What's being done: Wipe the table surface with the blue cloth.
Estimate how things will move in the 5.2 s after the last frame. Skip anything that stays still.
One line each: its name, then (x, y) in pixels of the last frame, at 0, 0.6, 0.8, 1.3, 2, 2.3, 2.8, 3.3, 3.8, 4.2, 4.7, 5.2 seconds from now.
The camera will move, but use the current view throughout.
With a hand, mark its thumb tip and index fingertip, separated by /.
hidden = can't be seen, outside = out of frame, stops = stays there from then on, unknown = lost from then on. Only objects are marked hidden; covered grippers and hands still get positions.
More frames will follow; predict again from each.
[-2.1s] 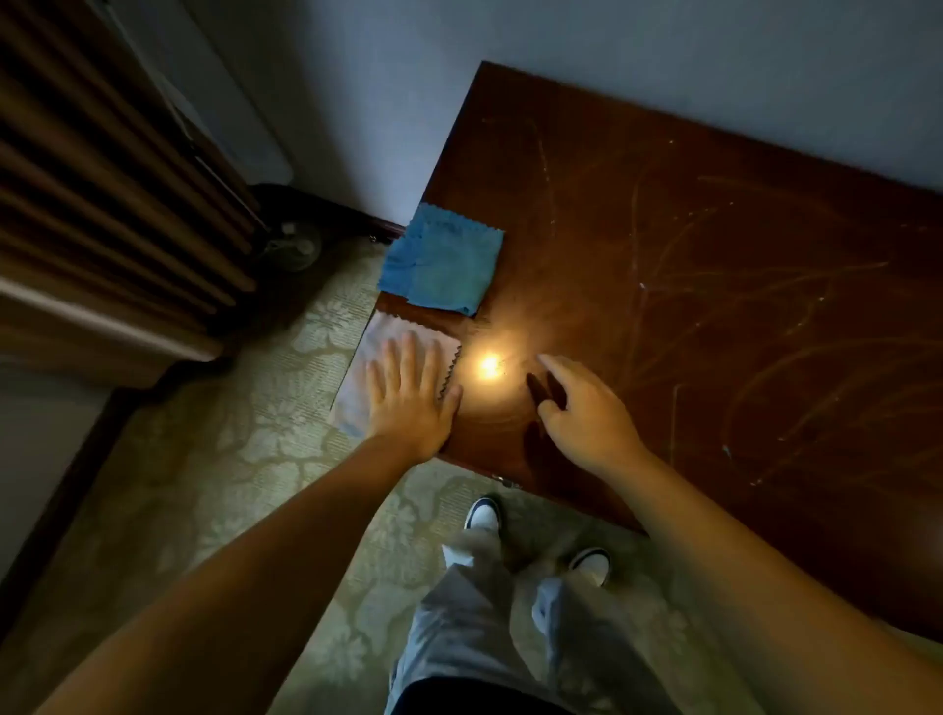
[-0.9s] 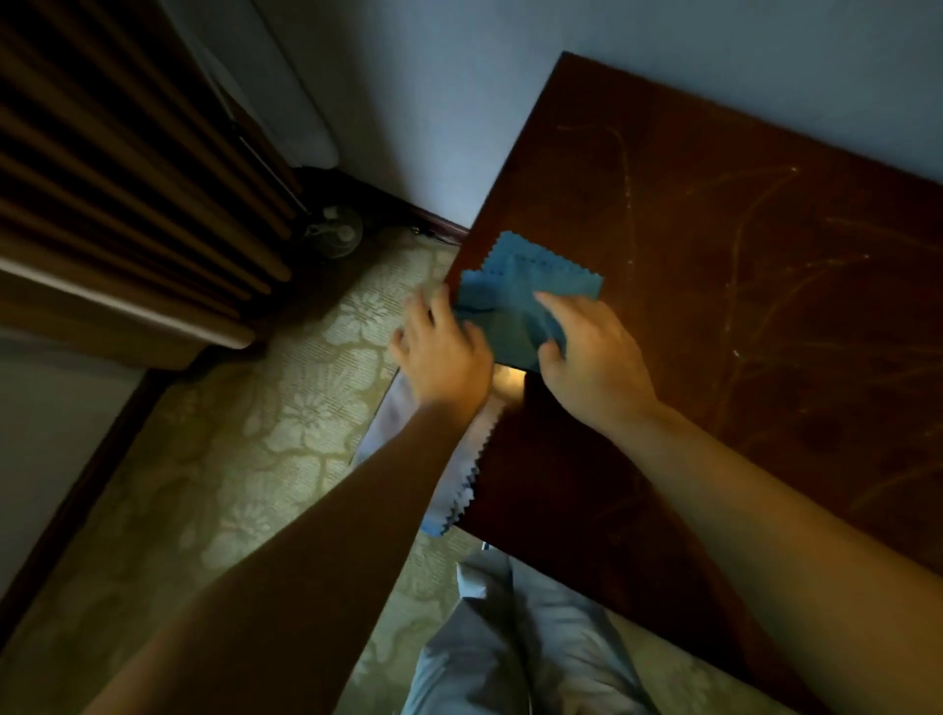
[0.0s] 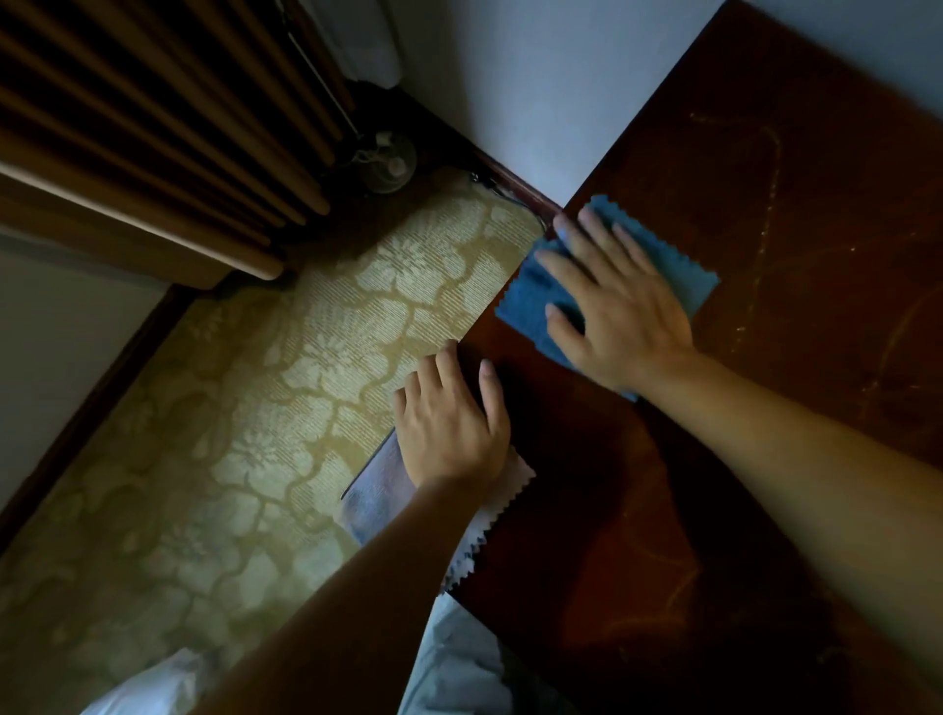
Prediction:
blue cloth: (607, 295) (580, 334) (575, 358) (636, 217) (643, 278) (691, 207) (644, 299) (737, 166) (698, 220) (728, 122) (831, 147) (878, 186)
left hand: (479, 361)/(449, 350) (479, 364)/(450, 351) (479, 364)/(450, 351) (481, 364)/(451, 351) (484, 365)/(454, 352) (484, 367)/(452, 349) (526, 313)/(496, 293) (604, 240)/(559, 202) stops
right hand: (552, 303)/(547, 240) (525, 340)/(541, 273) (520, 362)/(529, 297) (575, 216)/(588, 145) (591, 288)/(579, 220) (628, 207)/(632, 135) (586, 314)/(573, 244) (679, 163)/(680, 95) (630, 239)/(619, 173) (669, 128)/(666, 60) (770, 133)/(785, 64) (819, 154)/(849, 88)

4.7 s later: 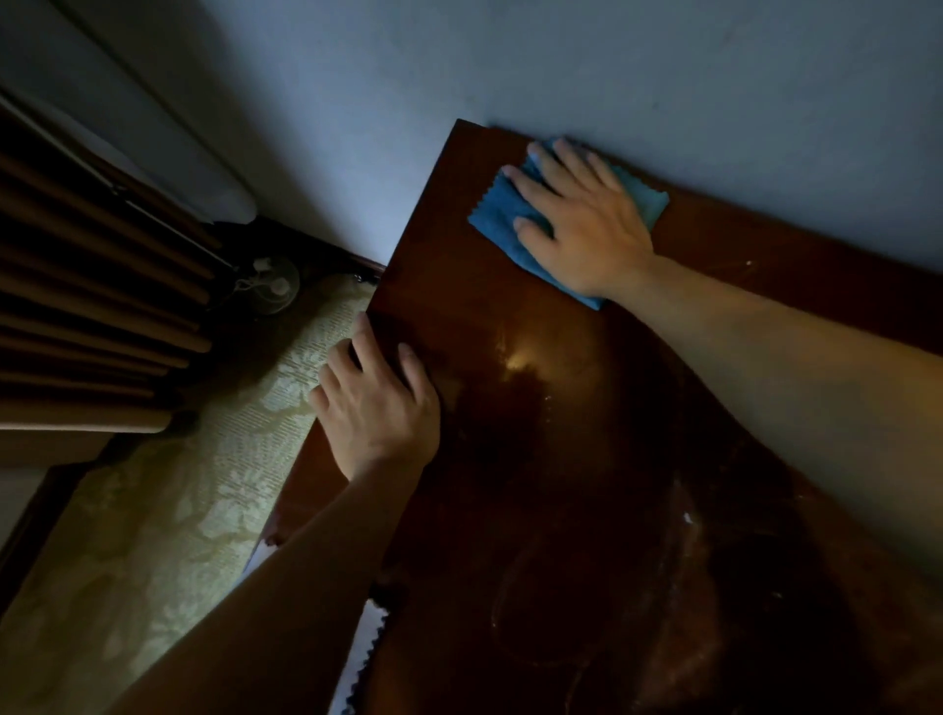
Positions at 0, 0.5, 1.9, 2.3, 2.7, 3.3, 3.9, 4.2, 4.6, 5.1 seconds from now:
blue cloth: (569, 221) (618, 243) (562, 383) (572, 237) (529, 429) (553, 315) (512, 506) (536, 457) (512, 619) (524, 599)
left hand: (401, 348)/(355, 320) (403, 350)/(357, 322) (403, 349)/(354, 321) (401, 347)/(357, 322) (400, 348)/(357, 320) (402, 347)/(356, 317) (401, 350)/(353, 315) (405, 351)/(364, 314) (388, 561)/(391, 496) (397, 568)/(405, 508)
right hand: (519, 219)/(512, 163) (564, 228)/(571, 171) (508, 392)/(497, 329) (517, 234)/(518, 179) (462, 445)/(456, 381) (495, 319)/(497, 257) (453, 517)/(450, 444) (474, 456)/(478, 385) (450, 616)/(458, 539) (464, 594)/(470, 515)

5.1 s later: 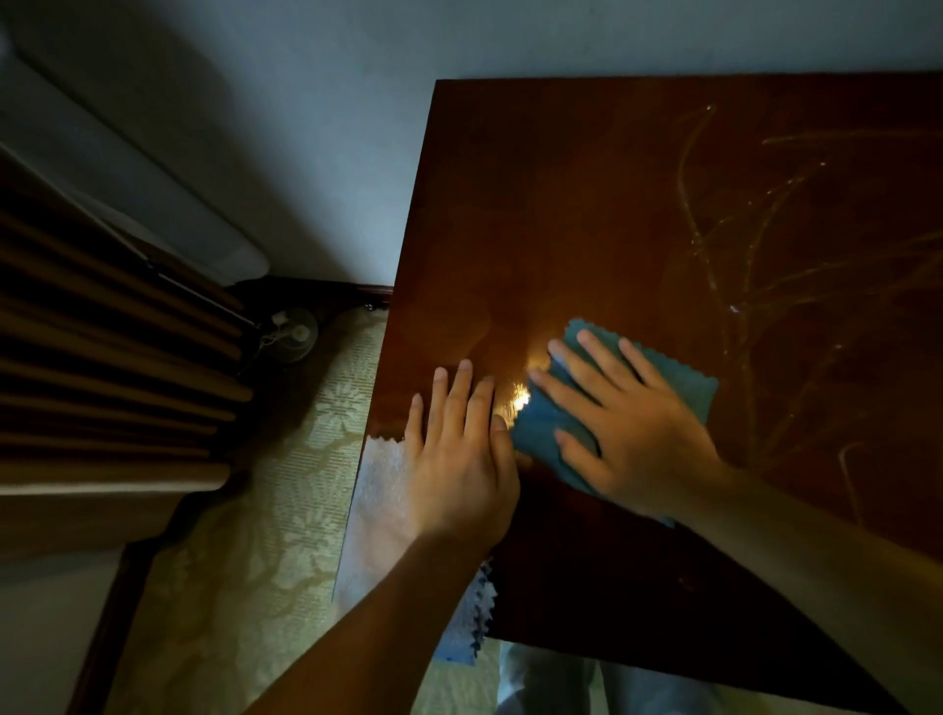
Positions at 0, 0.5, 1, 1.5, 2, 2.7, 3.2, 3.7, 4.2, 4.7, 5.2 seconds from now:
blue cloth: (613, 419) (598, 567) (645, 496) (658, 593) (712, 427) (719, 485) (737, 418) (757, 373) (709, 382) (702, 342) (701, 351)
left hand: (493, 417)/(484, 380) (499, 420)/(481, 377) (503, 426)/(487, 379) (502, 425)/(485, 379) (544, 400)/(523, 355) (600, 301)/(577, 255) stops
right hand: (558, 432)/(542, 370) (535, 583)/(525, 507) (584, 502)/(569, 435) (597, 604)/(581, 525) (654, 433)/(642, 369) (661, 504)/(636, 432) (678, 437)/(669, 367) (697, 390)/(682, 324) (652, 405)/(641, 340) (649, 363)/(621, 308) (643, 377)/(625, 314)

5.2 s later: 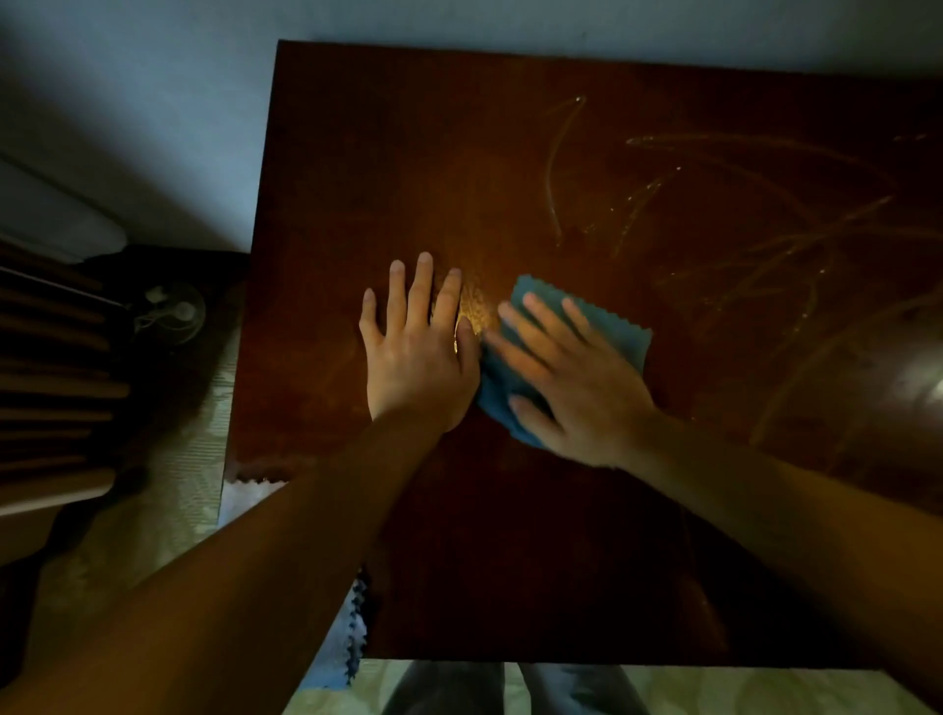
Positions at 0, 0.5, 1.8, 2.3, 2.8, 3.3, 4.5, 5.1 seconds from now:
blue cloth: (563, 366) (573, 308) (585, 193) (603, 249) (590, 159) (573, 163) (638, 125) (655, 241)
left hand: (464, 317)/(446, 270) (462, 319)/(445, 272) (488, 237)/(471, 195) (486, 236)/(469, 195) (490, 234)/(472, 194) (489, 236)/(469, 194) (555, 247)/(524, 208) (556, 245)/(526, 207)
right hand: (511, 394)/(496, 328) (532, 341)/(503, 277) (544, 218)/(523, 161) (572, 286)/(531, 238) (547, 184)/(524, 126) (538, 195)/(504, 147) (600, 146)/(574, 96) (611, 261)/(584, 211)

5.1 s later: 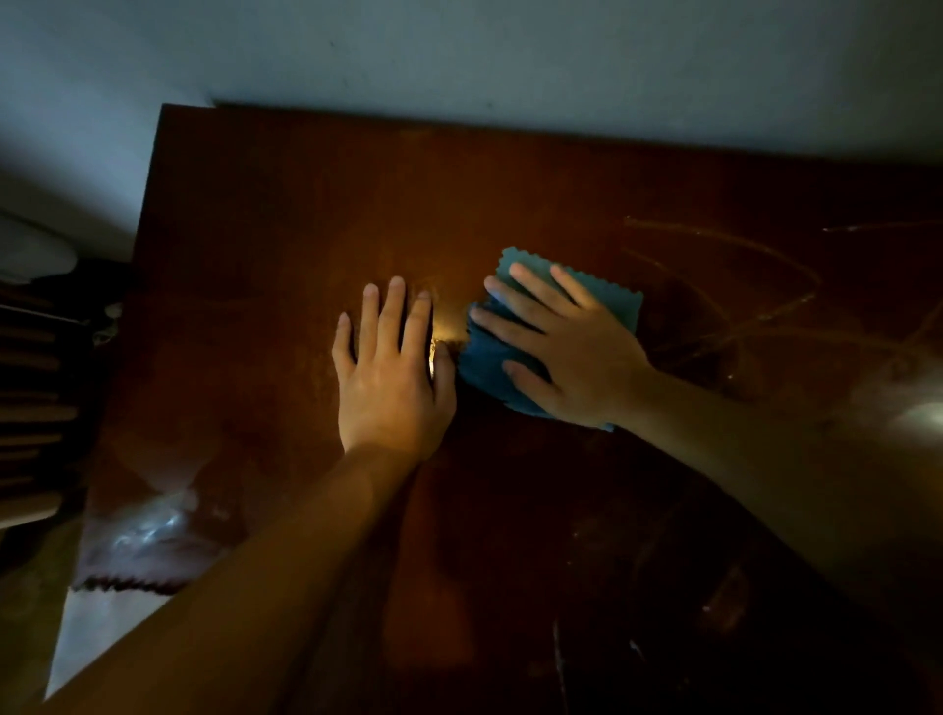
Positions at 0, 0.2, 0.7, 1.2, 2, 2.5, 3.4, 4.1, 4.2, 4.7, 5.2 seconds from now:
blue cloth: (551, 338) (585, 241) (588, 295) (577, 346) (573, 451) (594, 316) (550, 510) (558, 502) (553, 564) (578, 518) (539, 642)
left hand: (441, 341)/(418, 293) (440, 341)/(415, 293) (442, 340)/(416, 292) (442, 340)/(414, 293) (444, 340)/(414, 293) (443, 341)/(415, 292) (434, 528)/(428, 465) (443, 539)/(434, 476) stops
right hand: (504, 356)/(479, 300) (540, 253)/(524, 197) (534, 309)/(528, 246) (531, 371)/(507, 308) (516, 468)/(510, 398) (538, 323)/(535, 259) (494, 528)/(487, 453) (499, 512)/(505, 436) (495, 581)/(496, 504) (522, 524)/(521, 451) (479, 648)/(484, 568)

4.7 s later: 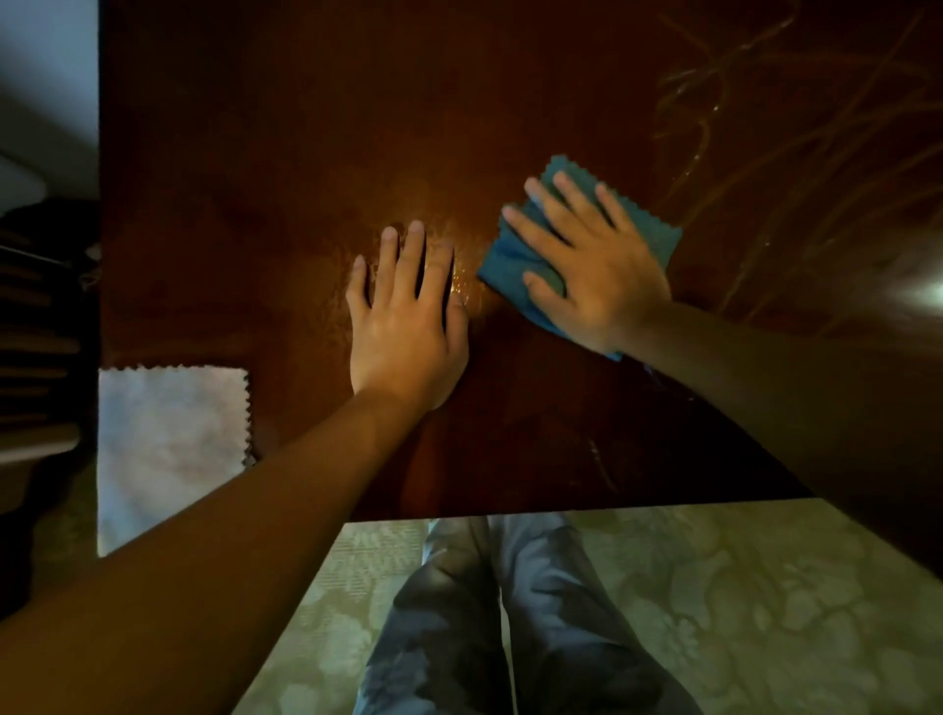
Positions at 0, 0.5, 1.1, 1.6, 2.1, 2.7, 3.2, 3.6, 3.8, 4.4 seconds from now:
blue cloth: (579, 257) (555, 374) (571, 251) (533, 413) (556, 287) (532, 440) (685, 405) (604, 411) (625, 425) (662, 368)
left hand: (453, 291)/(434, 239) (451, 290)/(435, 240) (449, 292)/(435, 240) (452, 290)/(436, 243) (456, 290)/(437, 244) (539, 274)/(532, 220) stops
right hand: (526, 270)/(517, 205) (499, 389)/(495, 319) (513, 256)/(517, 187) (479, 433)/(473, 362) (499, 288)/(505, 220) (480, 453)/(477, 385) (631, 388)/(651, 327) (546, 402)/(564, 338) (570, 445)/(558, 377) (605, 389)/(593, 318)

